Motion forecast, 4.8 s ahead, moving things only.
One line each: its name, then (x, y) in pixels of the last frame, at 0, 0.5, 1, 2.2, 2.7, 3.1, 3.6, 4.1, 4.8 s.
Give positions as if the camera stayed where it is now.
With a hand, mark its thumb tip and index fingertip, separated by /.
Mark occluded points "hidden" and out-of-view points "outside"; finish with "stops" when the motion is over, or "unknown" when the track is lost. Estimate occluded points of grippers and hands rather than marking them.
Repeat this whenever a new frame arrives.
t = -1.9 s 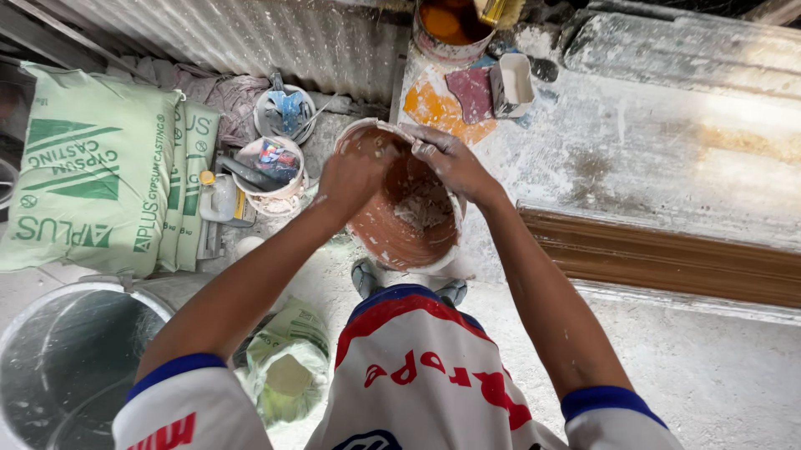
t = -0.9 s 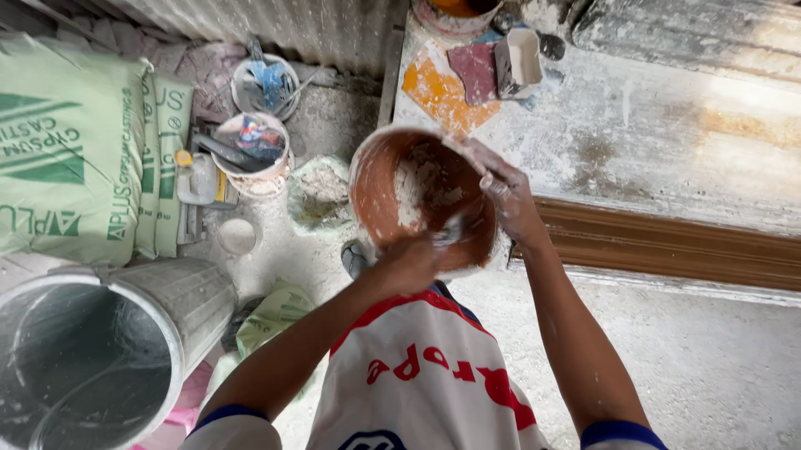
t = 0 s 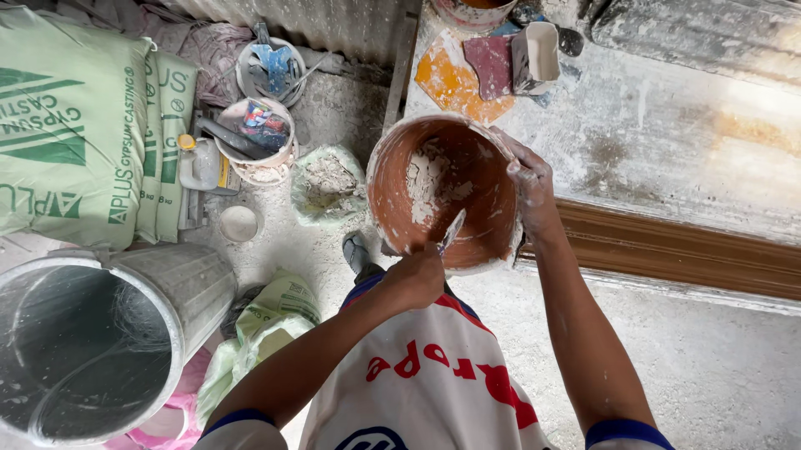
orange plastic bucket: (443, 193) (439, 197) (471, 182) (464, 181) (477, 167) (474, 171) (464, 170) (479, 160) (485, 166)
putty knife with purple handle: (449, 235) (457, 240) (512, 243) (496, 246) (492, 266) (418, 225) (447, 247) (428, 228) (418, 217)
left hand: (438, 274)/(431, 264) (452, 254)/(444, 256) (510, 271)/(503, 269) (504, 268)/(494, 267) (486, 295)/(469, 284) (413, 263)/(399, 249) (432, 278)/(422, 264) (408, 258)/(397, 248) (408, 245)/(396, 232)
right hand: (509, 162)/(495, 133) (497, 163)/(485, 134) (554, 172)/(540, 142) (544, 169)/(533, 150) (568, 151)/(550, 145) (562, 169)/(556, 150) (519, 185)/(530, 186) (512, 217)/(521, 213) (491, 232)/(516, 220)

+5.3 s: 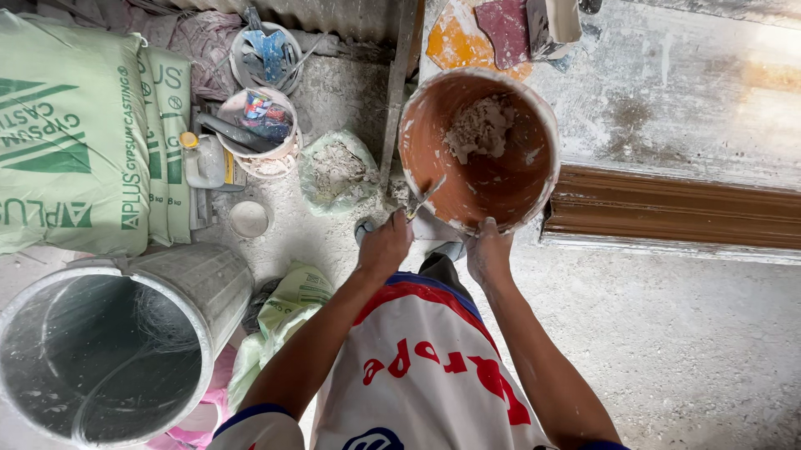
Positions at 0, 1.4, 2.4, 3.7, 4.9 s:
orange plastic bucket: (478, 151) (498, 134) (457, 147) (517, 171) (354, 255)
putty knife with purple handle: (421, 202) (423, 190) (378, 190) hidden (501, 118)
left hand: (409, 228)/(400, 220) (393, 199)/(381, 188) (377, 227)/(362, 216) (451, 200)/(452, 179) (318, 350)/(338, 320)
right hand: (486, 220)/(495, 203) (496, 214)/(486, 204) (487, 211)/(486, 193) (599, 181)/(567, 179) (400, 185)/(384, 187)

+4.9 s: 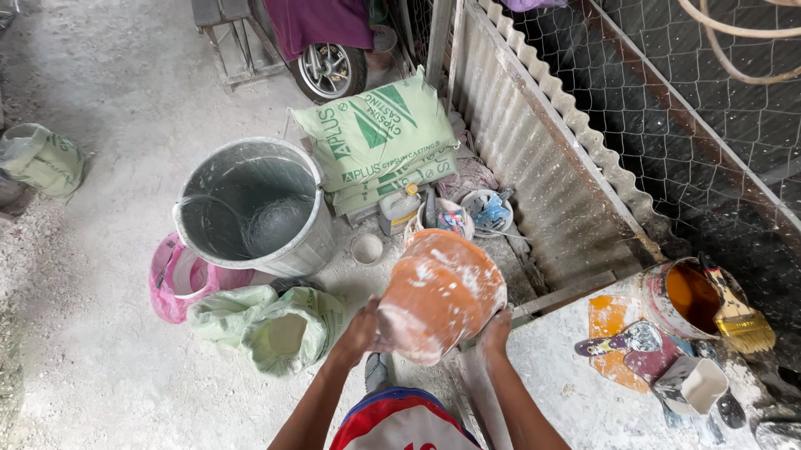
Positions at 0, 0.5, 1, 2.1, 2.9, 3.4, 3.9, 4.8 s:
orange plastic bucket: (441, 295) (475, 260) (487, 269) (514, 264) (527, 247) (531, 243) (530, 230) (487, 310)
left hand: (373, 295)/(391, 305) (456, 252)/(441, 230) (567, 296)/(557, 240) (517, 255)/(512, 216) (496, 281)/(491, 261) (449, 274)/(444, 275) (496, 268)/(448, 217) (416, 264)/(440, 267)
right hand: (507, 307)/(495, 298) (514, 278)/(495, 264) (541, 270)/(512, 238) (539, 292)/(525, 266) (587, 280)/(574, 257) (588, 280)/(573, 251) (584, 279)/(570, 249) (594, 337)/(598, 309)

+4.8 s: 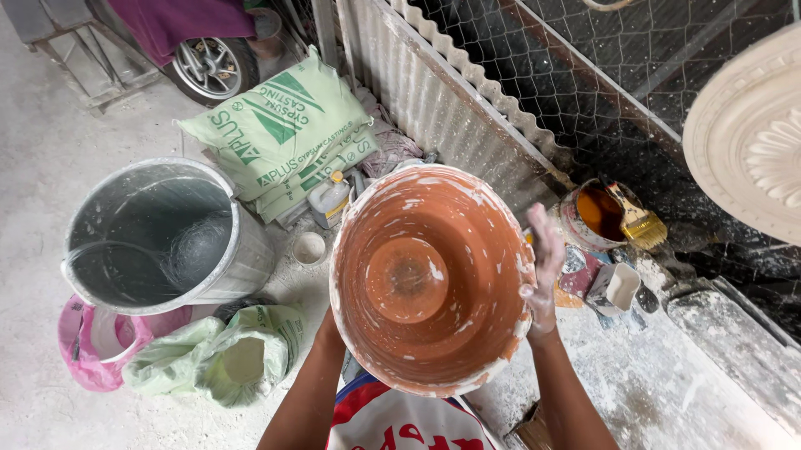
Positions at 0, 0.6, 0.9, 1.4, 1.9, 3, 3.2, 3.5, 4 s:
orange plastic bucket: (432, 280) (520, 339) (547, 348) (520, 344) (514, 349) (528, 346) (542, 338) (470, 300) (443, 311)
wide paintbrush with yellow bristles: (636, 219) (636, 219) (636, 219) (619, 198) (618, 169) (584, 162) (519, 177) (414, 235) (443, 289)
left hand: (353, 257)/(378, 252) (447, 252)/(447, 257) (555, 204)/(539, 228) (613, 189)/(590, 189) (616, 171)/(606, 168) (569, 168)/(567, 158) (499, 177)/(501, 166) (414, 229)/(420, 235) (448, 293)/(449, 278)
right hand: (524, 280)/(523, 252) (579, 390)/(562, 380) (597, 408)/(589, 393) (583, 394)/(581, 392) (578, 396)/(569, 390) (581, 396)/(566, 388) (591, 371)/(571, 363) (521, 339)/(528, 318) (483, 344)/(493, 298)

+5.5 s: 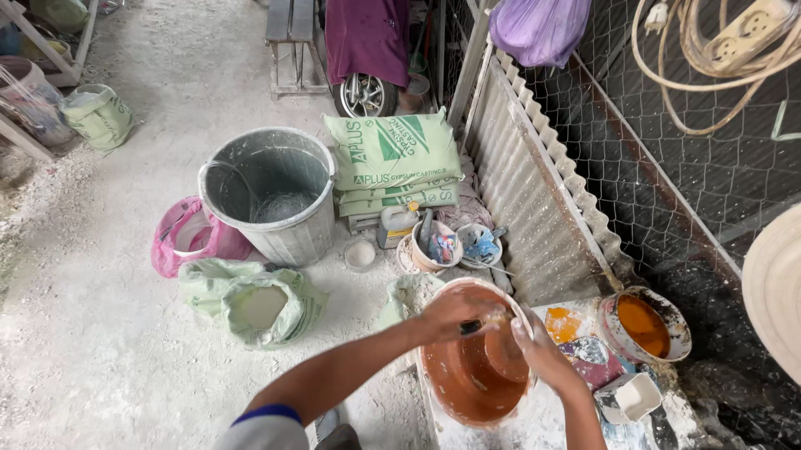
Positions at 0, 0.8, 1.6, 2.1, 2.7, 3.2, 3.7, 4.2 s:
wide paintbrush with yellow bristles: (486, 323) (479, 327) (491, 341) (495, 326) (493, 377) (477, 376) (500, 357) (492, 370)
left hand: (489, 330)/(495, 310) (480, 346)/(466, 346) (494, 353)/(488, 348) (495, 347)/(494, 338) (517, 377)/(509, 370) (488, 368)/(488, 363) (496, 346)/(511, 343) (487, 355)/(505, 344)
right hand: (515, 324)/(520, 307) (497, 309)/(491, 295) (492, 299)/(492, 296) (513, 298)/(508, 293) (510, 304)/(514, 295) (502, 298)/(500, 291) (499, 288)/(501, 283) (499, 291)/(503, 288)

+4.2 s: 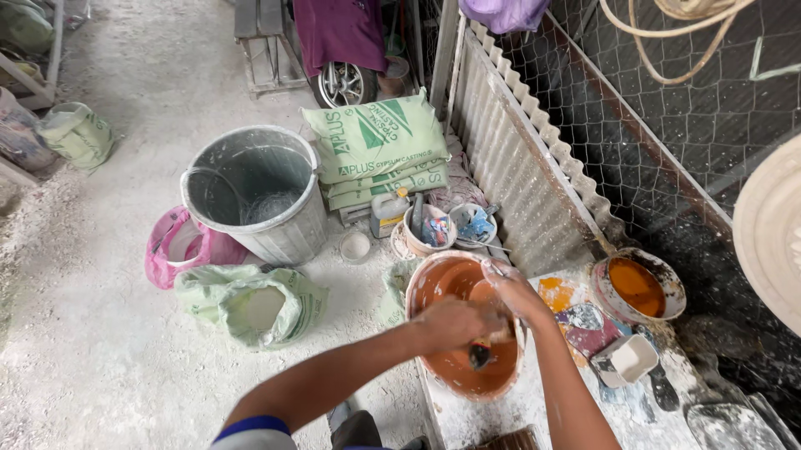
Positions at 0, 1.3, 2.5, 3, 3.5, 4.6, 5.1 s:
orange plastic bucket: (464, 325) (444, 301) (434, 320) (434, 313) (434, 311) (436, 319) (440, 316)
wide paintbrush with yellow bristles: (483, 346) (461, 296) (457, 334) (441, 297) (437, 290) (476, 313) (456, 303)
left hand: (477, 332)/(494, 320) (444, 286)/(449, 278) (448, 321)/(461, 317) (435, 303)/(443, 283) (453, 297)/(451, 289) (453, 301)/(454, 297) (445, 303)/(445, 301)
right hand: (485, 268)/(490, 266) (482, 250)/(476, 247) (451, 269)/(451, 259) (456, 259)/(456, 252) (457, 258)/(462, 250) (455, 263)/(458, 256) (458, 266)/(463, 257)

